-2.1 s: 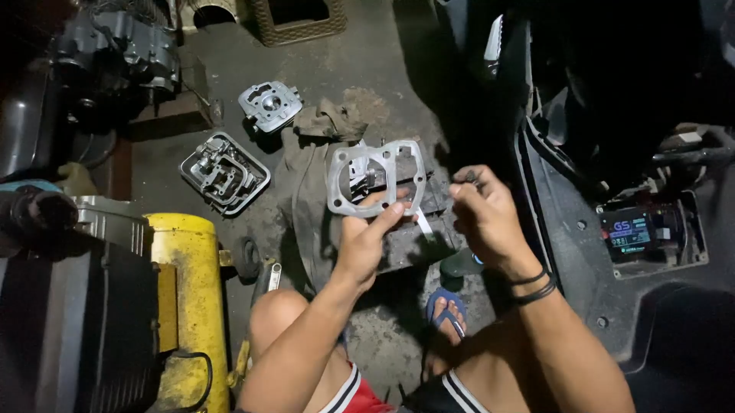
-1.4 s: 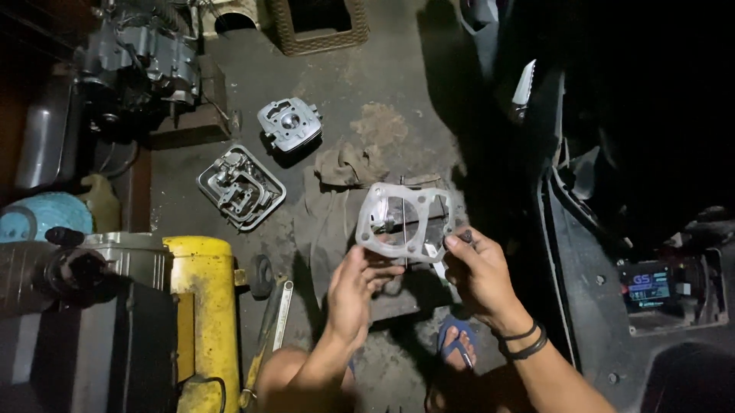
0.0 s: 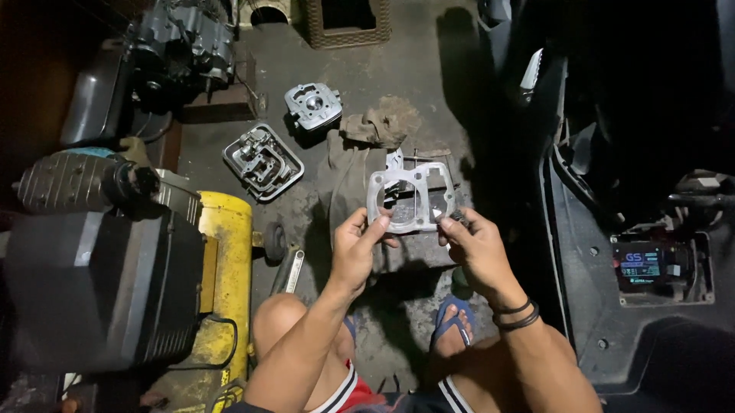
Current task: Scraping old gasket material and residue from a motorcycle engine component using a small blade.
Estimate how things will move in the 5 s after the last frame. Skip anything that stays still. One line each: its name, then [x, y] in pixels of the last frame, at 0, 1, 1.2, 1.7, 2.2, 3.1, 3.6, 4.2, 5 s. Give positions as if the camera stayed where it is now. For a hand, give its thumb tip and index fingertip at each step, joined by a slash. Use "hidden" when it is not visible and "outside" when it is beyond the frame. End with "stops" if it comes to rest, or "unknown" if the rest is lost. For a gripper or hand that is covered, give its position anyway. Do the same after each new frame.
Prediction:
silver metal cylinder gasket: [410, 198] [415, 205] [416, 204] [408, 224] [395, 222] [383, 220] [393, 212] [403, 206] [408, 190]
small dark scraping piece: [459, 219] [471, 219] [472, 218] [460, 222] [452, 236] [447, 244] [418, 230] [423, 232] [433, 218]
left hand: [387, 218]/[390, 215] [377, 213]/[394, 222] [377, 213]/[394, 222] [335, 211]/[376, 183] [315, 213]/[365, 174] [342, 206]/[366, 173] [374, 211]/[387, 199] [405, 251]/[408, 242] [398, 223]/[399, 206]
right hand: [442, 221]/[441, 225] [455, 217]/[455, 224] [455, 218]/[455, 227] [447, 225]/[446, 230] [436, 246]/[445, 223] [443, 247]/[445, 232] [432, 232]/[428, 231] [436, 232]/[432, 235] [447, 220]/[439, 218]

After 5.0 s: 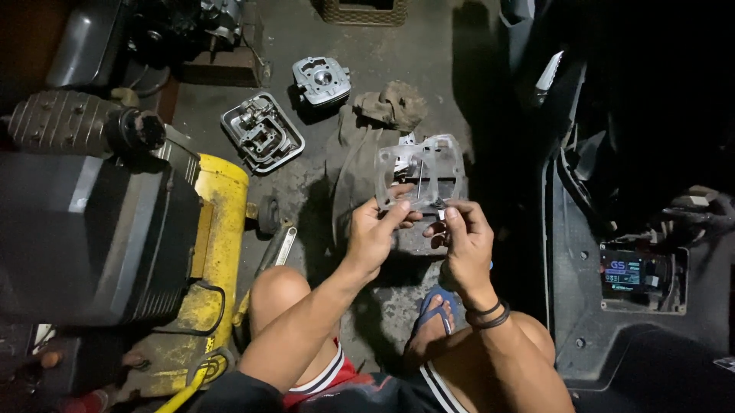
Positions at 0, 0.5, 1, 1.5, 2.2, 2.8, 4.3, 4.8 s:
small dark scraping piece: [440, 205] [437, 214] [428, 209] [422, 212] [425, 211] [427, 212] [428, 208] [432, 205]
left hand: [406, 206]/[407, 189] [410, 207]/[413, 196] [411, 211]/[413, 196] [409, 213]/[411, 199] [409, 216]/[412, 209] [410, 215]/[411, 207] [410, 213]/[412, 205] [410, 214]/[411, 199]
right hand: [454, 208]/[446, 206] [436, 216]/[438, 216] [430, 211]/[433, 208] [425, 216]/[429, 213] [424, 211]/[427, 213] [428, 213]/[433, 218] [427, 211]/[429, 212] [431, 206]/[434, 207]

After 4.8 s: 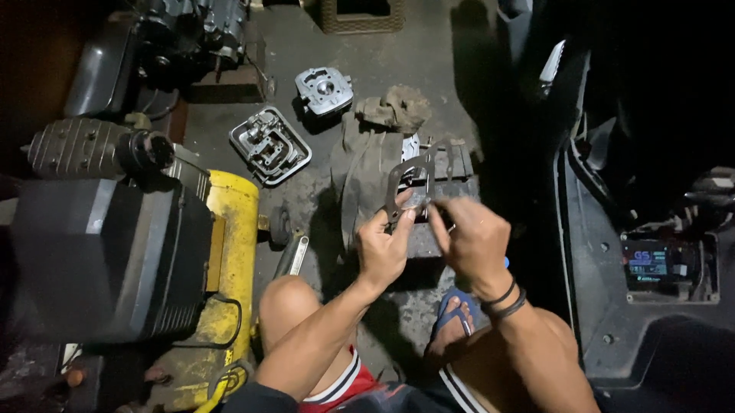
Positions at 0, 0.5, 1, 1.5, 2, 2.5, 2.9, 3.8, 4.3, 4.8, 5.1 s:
silver metal cylinder gasket: [426, 181] [424, 182] [423, 180] [413, 180] [412, 181] [405, 188] [407, 186] [412, 186] [417, 183] [416, 190] [420, 191]
small dark scraping piece: [432, 203] [431, 202] [430, 200] [450, 197] [423, 206] [425, 205] [424, 204] [433, 199] [431, 200] [426, 207] [423, 211]
left hand: [412, 213]/[412, 199] [412, 214]/[412, 201] [410, 213]/[410, 199] [400, 207]/[397, 186] [401, 207]/[398, 188] [400, 202]/[400, 215] [402, 207]/[408, 219] [399, 202]/[408, 214] [400, 202]/[408, 193] [410, 212]/[409, 203] [412, 213]/[409, 202]
right hand: [431, 204]/[435, 205] [431, 199]/[433, 207] [434, 198]/[435, 202] [455, 200]/[457, 195] [430, 209]/[429, 204] [430, 206]/[434, 204] [431, 201]/[432, 203] [435, 198]/[441, 203] [439, 202]/[435, 199] [426, 207]/[429, 206] [423, 211]/[425, 214]

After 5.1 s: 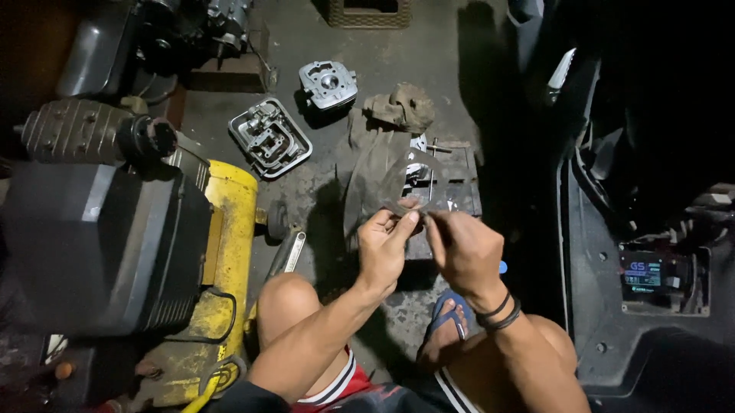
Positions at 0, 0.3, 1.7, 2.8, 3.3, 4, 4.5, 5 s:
right hand: [428, 213]/[429, 216] [434, 210]/[439, 216] [427, 214]/[430, 212] [435, 207]/[437, 207] [436, 210]/[437, 207] [441, 204]/[440, 204] stops

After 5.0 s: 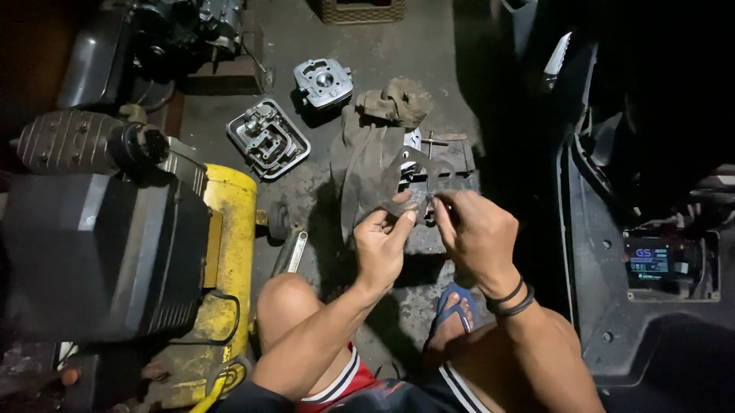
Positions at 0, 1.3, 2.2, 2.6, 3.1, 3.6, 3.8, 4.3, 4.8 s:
small dark scraping piece: [435, 198] [428, 206] [436, 201] [423, 210] [427, 209] [430, 202] [423, 209] [431, 205] [434, 203]
right hand: [438, 198]/[438, 200] [428, 209]/[429, 206] [438, 204]/[440, 203] [423, 213]/[427, 211] [428, 214]/[429, 209] [430, 208]/[434, 204] [425, 212]/[429, 211] [433, 211]/[435, 206] [435, 206]/[438, 203]

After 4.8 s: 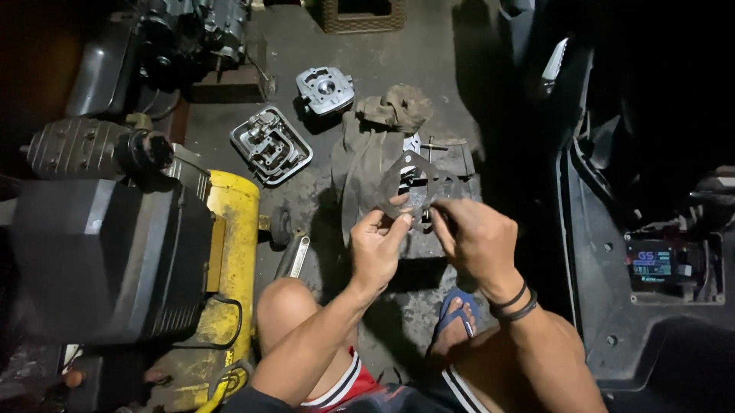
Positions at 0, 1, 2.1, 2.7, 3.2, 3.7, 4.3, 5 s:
small dark scraping piece: [432, 206] [432, 210] [431, 216] [457, 200] [448, 198] [439, 202] [435, 204] [433, 208]
right hand: [433, 209]/[436, 206] [434, 215]/[438, 213] [435, 218]/[441, 224] [459, 204]/[459, 201] [454, 202]/[455, 197] [444, 204]/[445, 202] [440, 205]/[441, 203] [435, 210]/[438, 208]

